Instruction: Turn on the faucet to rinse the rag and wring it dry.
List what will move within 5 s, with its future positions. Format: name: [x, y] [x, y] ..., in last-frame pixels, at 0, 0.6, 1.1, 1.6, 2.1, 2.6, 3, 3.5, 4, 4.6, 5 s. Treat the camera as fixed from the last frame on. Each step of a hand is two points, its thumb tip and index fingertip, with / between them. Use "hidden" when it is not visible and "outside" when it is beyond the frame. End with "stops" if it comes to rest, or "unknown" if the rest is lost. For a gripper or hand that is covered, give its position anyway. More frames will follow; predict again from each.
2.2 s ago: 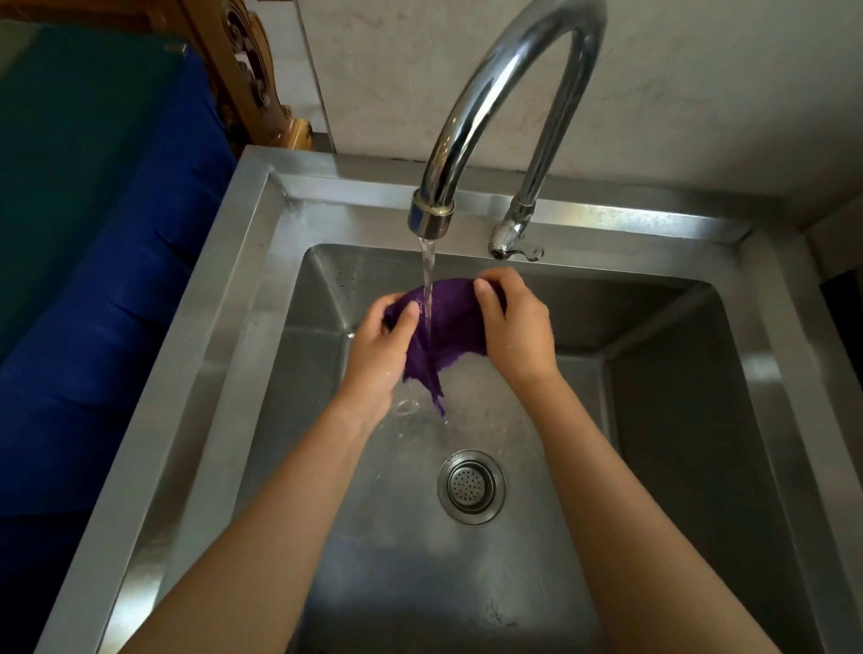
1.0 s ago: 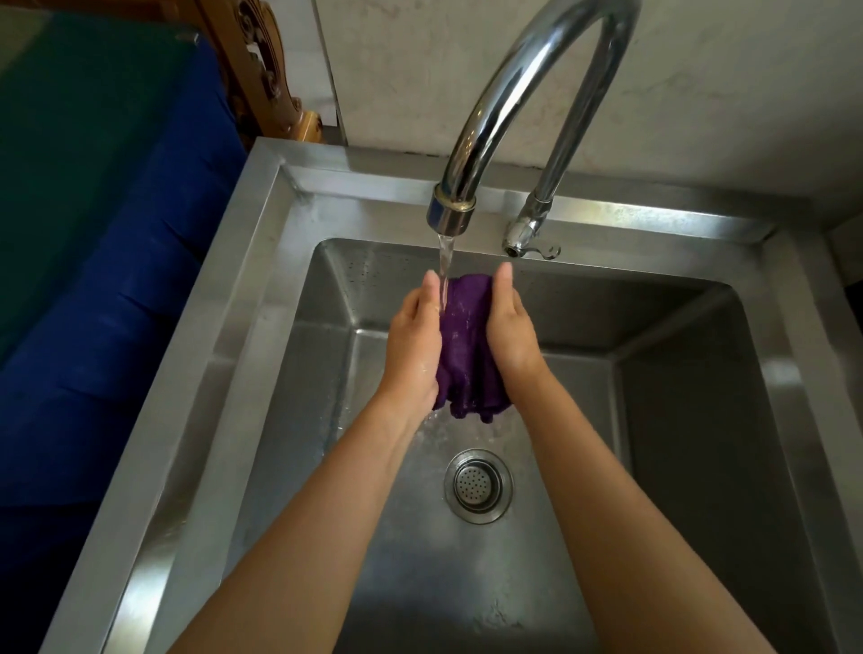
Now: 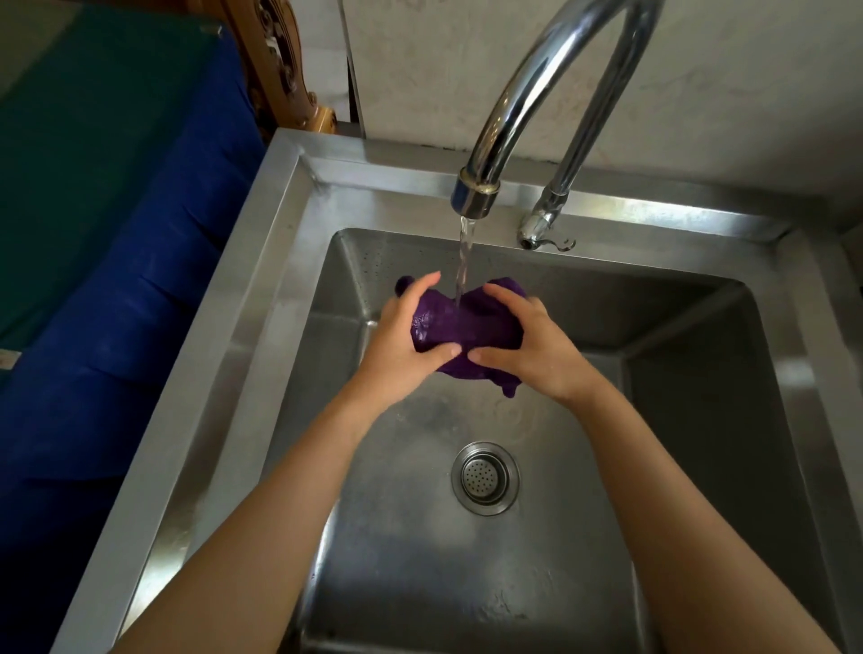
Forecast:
purple rag: [465, 328] [457, 336] [457, 325] [449, 308] [462, 334] [449, 319] [467, 314] [449, 291] [469, 299] [457, 319] [442, 323]
left hand: [462, 341]/[445, 274] [433, 291]/[429, 298] [437, 283]/[460, 301] [416, 252]/[436, 280] [439, 282]/[468, 312] [417, 274]/[460, 307] [432, 257]/[448, 313] [451, 307]/[427, 259] [441, 267]/[458, 280] [442, 273]/[463, 304] [427, 290]/[451, 308]
right hand: [471, 350]/[480, 289] [475, 312]/[484, 294] [464, 264]/[463, 293] [462, 288]/[468, 265] [479, 267]/[465, 303] [418, 277]/[440, 283] [467, 255]/[464, 290] [467, 298]/[468, 249] [481, 262]/[479, 271] [469, 250]/[470, 284] [419, 293]/[441, 290]

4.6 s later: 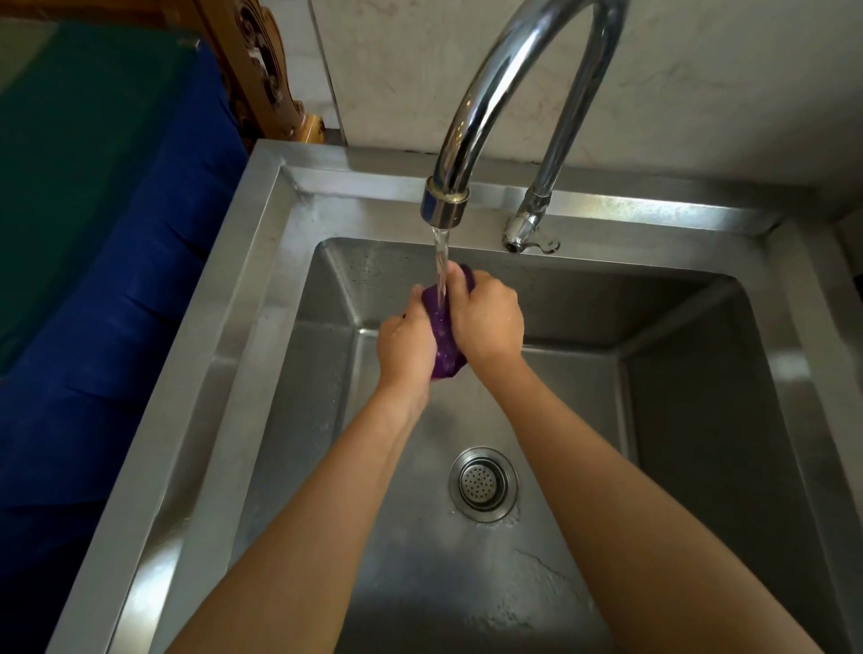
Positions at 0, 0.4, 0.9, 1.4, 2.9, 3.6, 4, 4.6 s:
purple rag: [444, 326] [428, 332] [419, 341] [431, 348] [453, 333] [478, 402] [490, 416] [486, 401]
left hand: [427, 280]/[449, 310] [413, 297]/[437, 315] [391, 308]/[421, 345] [408, 287]/[452, 340] [433, 289]/[465, 330] [446, 328]/[477, 386] [463, 353]/[476, 405] [457, 361]/[469, 388]
right hand: [452, 256]/[456, 290] [401, 303]/[425, 298] [422, 305]/[422, 266] [418, 272]/[435, 299] [557, 245]/[545, 265] [470, 390]/[463, 346] [506, 366]/[502, 393] [494, 360]/[488, 350]

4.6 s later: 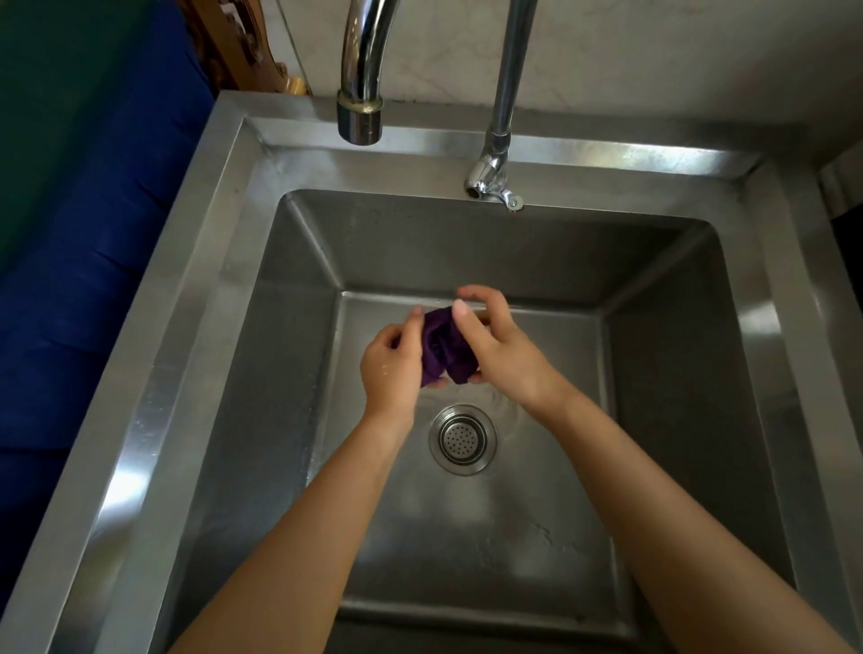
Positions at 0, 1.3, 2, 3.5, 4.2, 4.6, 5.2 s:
purple rag: [446, 347] [446, 338] [459, 307] [466, 314] [438, 311] [457, 302] [472, 314]
left hand: [418, 308]/[433, 336] [415, 279]/[427, 327] [453, 270]/[448, 278] [458, 262]/[440, 306] [418, 277]/[441, 308] [423, 234]/[425, 292] [437, 246]/[438, 297]
right hand: [450, 303]/[448, 296] [453, 284]/[460, 333] [459, 249]/[454, 284] [465, 255]/[456, 278] [434, 257]/[455, 285] [458, 257]/[476, 293] [472, 273]/[468, 304]

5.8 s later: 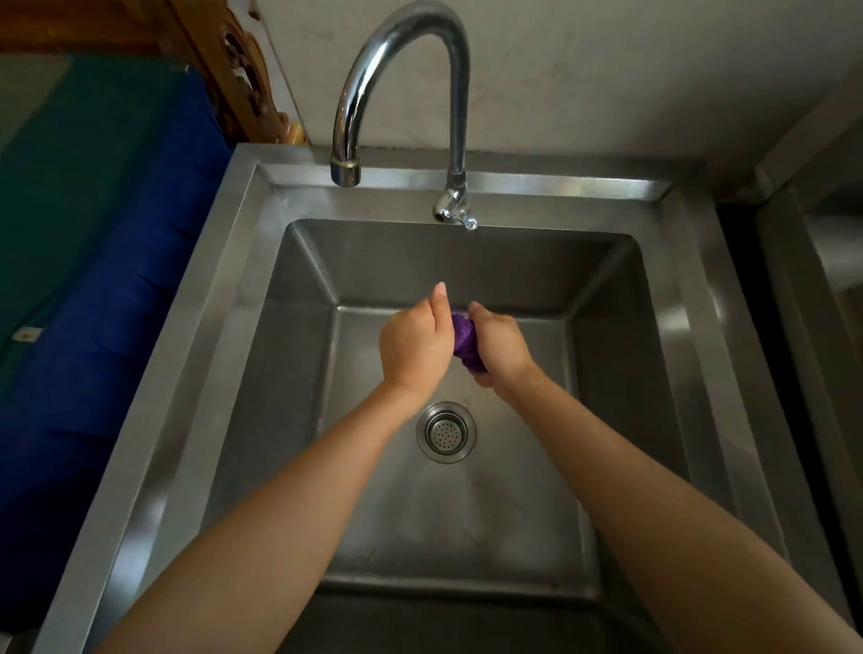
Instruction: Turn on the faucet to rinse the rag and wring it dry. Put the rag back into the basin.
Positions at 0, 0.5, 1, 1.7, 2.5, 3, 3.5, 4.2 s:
purple rag: [464, 338] [484, 360] [539, 313] outside hidden hidden hidden outside
left hand: [437, 284]/[438, 324] [475, 299]/[446, 337] [538, 342]/[523, 317] outside unknown
right hand: [474, 305]/[473, 333] [484, 338]/[483, 359] [582, 291]/[567, 287] outside unknown

